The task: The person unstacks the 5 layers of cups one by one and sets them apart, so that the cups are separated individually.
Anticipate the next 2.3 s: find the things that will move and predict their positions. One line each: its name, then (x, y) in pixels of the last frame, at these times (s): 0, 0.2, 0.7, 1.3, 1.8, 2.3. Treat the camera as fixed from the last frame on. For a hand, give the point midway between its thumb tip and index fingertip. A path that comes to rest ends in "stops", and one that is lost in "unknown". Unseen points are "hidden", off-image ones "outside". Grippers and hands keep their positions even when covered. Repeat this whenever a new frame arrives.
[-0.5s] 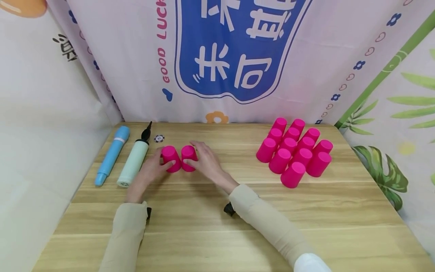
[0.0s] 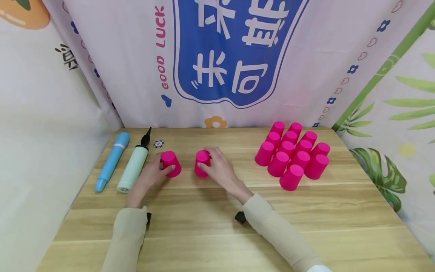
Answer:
pink plastic cup: (202, 163) (224, 162) (264, 163) (264, 170) (266, 172) hidden
right hand: (196, 156) (218, 155) (259, 156) (259, 162) (261, 165) unknown

